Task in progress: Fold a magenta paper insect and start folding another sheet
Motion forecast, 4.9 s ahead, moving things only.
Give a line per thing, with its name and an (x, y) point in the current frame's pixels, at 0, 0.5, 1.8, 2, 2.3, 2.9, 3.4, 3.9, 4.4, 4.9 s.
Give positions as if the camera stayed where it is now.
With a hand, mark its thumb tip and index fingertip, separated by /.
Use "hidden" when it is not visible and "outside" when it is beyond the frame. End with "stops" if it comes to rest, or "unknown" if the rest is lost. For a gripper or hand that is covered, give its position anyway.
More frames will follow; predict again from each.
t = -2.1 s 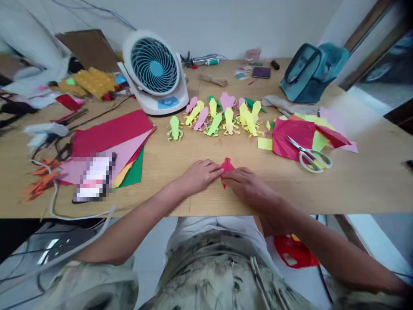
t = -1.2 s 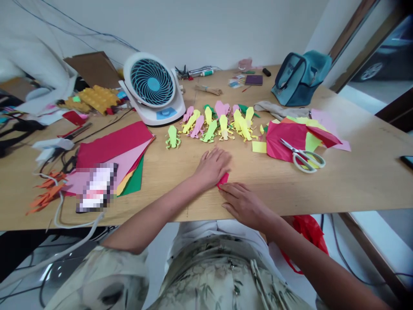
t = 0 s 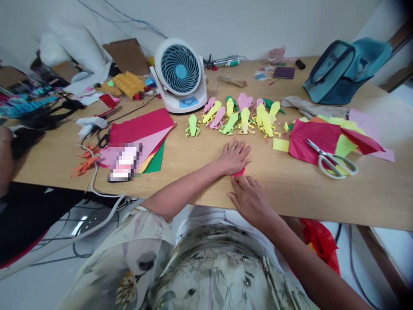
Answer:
magenta folded paper insect: (239, 172) (241, 172) hidden hidden hidden hidden hidden (235, 173) (232, 177) (223, 181)
left hand: (250, 160)/(250, 147) (250, 159)/(252, 144) (262, 173)/(261, 156) (262, 175)/(262, 156) (263, 180)/(260, 158) (266, 186)/(261, 161) (265, 183)/(262, 160) (236, 144)/(244, 140) (227, 143)/(231, 141) (226, 142)/(230, 140)
right hand: (229, 193)/(230, 181) (231, 196)/(231, 181) (240, 204)/(236, 190) (255, 204)/(248, 190) (264, 195)/(257, 184) (273, 184)/(265, 176) (269, 173)/(261, 167) (255, 163)/(252, 158) (236, 177)/(238, 171) (226, 176)/(231, 173)

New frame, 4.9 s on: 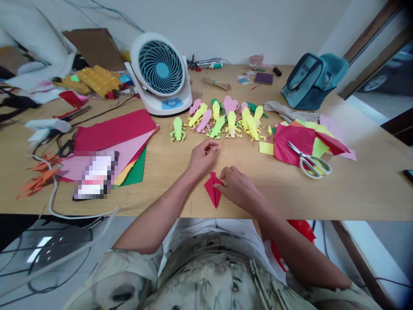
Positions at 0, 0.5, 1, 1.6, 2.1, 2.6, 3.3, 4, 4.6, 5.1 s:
magenta folded paper insect: (214, 189) (214, 189) (227, 149) (222, 147) (224, 153) (222, 156) (223, 151) (230, 144) (229, 147) (225, 158)
left hand: (214, 148)/(219, 146) (215, 148)/(218, 145) (223, 146)/(220, 154) (228, 157)/(225, 156) (228, 156)/(220, 159) (226, 156)/(217, 161) (228, 158)/(221, 165) (230, 159)/(224, 167) (233, 161)/(226, 170) (224, 148)/(218, 157)
right hand: (216, 184)/(221, 179) (210, 190)/(216, 183) (220, 145)/(225, 150) (222, 147)/(226, 153) (222, 148)/(226, 154) (221, 149)/(226, 153) (225, 144)/(230, 152) (231, 139)/(234, 148) (231, 139)/(232, 149) (224, 146)/(228, 156)

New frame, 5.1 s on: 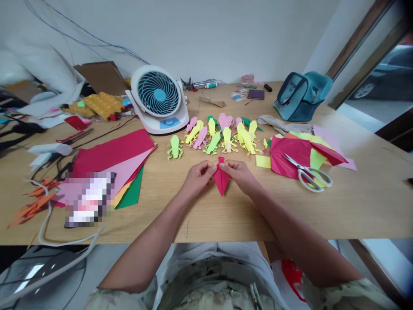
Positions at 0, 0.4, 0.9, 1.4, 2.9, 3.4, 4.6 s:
magenta folded paper insect: (221, 176) (217, 176) (210, 172) (209, 172) (214, 174) (212, 175) (213, 168)
left hand: (219, 166)/(214, 175) (217, 164)/(212, 173) (208, 159)/(201, 169) (208, 158)/(204, 168) (212, 161)/(209, 170) (214, 162)/(208, 169) (212, 159)/(214, 166)
right hand: (219, 164)/(225, 174) (217, 167)/(228, 178) (218, 172)/(214, 165) (217, 178)/(211, 169) (220, 172)/(215, 170) (214, 171)/(218, 175) (217, 168)/(220, 175)

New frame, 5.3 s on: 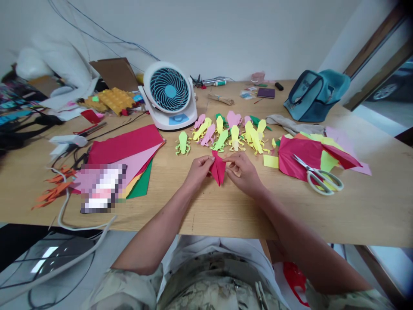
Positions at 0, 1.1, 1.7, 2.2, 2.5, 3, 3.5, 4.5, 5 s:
magenta folded paper insect: (218, 168) (228, 201) (227, 203) (229, 201) stops
left hand: (218, 157)/(215, 167) (217, 209)/(228, 194) (225, 198)/(232, 198) (226, 197)/(227, 199) (228, 198)/(227, 198) (229, 196)/(227, 195) (230, 196)/(227, 191) (225, 208)/(232, 198) (228, 208)/(232, 200)
right hand: (227, 169)/(222, 162) (236, 199)/(232, 200) (236, 199)/(229, 199) (237, 196)/(235, 198) (237, 196)/(234, 196) (237, 197)/(232, 189) (236, 195)/(237, 188) (236, 194)/(234, 196) (236, 194)/(233, 196)

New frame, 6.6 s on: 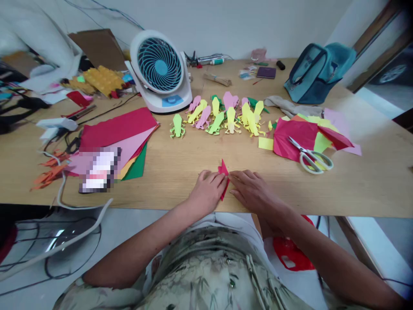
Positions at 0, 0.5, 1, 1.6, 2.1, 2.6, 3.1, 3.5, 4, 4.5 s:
left hand: (223, 189)/(228, 180) (223, 190)/(230, 180) (222, 191)/(232, 180) (216, 178)/(219, 178) (217, 177)/(218, 181) (215, 176)/(215, 179) (214, 174)/(214, 174) (214, 183)/(220, 179) (210, 190)/(219, 179) (213, 190)/(219, 177)
right hand: (232, 190)/(228, 180) (229, 173)/(222, 165) (235, 174)/(227, 165) (232, 181)/(223, 177) (230, 181)/(223, 179) (220, 177)/(221, 178) (222, 172)/(222, 170) (228, 172)/(220, 173) (226, 182)/(221, 180) (221, 195)/(217, 181)

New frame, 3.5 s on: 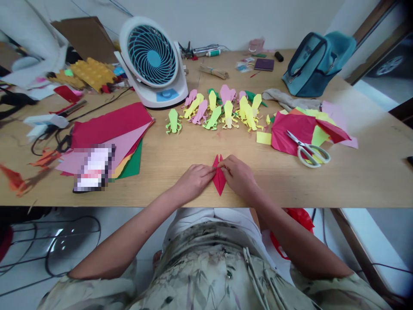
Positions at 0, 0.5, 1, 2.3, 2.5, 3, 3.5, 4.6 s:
left hand: (212, 179)/(218, 175) (208, 186)/(217, 176) (210, 186)/(217, 173) (215, 196)/(224, 172) stops
right hand: (225, 168)/(217, 169) (224, 178)/(219, 176) (218, 191)/(214, 177) (233, 166)/(229, 161) (226, 163)/(224, 163) (225, 164)/(222, 157) (224, 163)/(219, 160) (220, 162)/(215, 164)

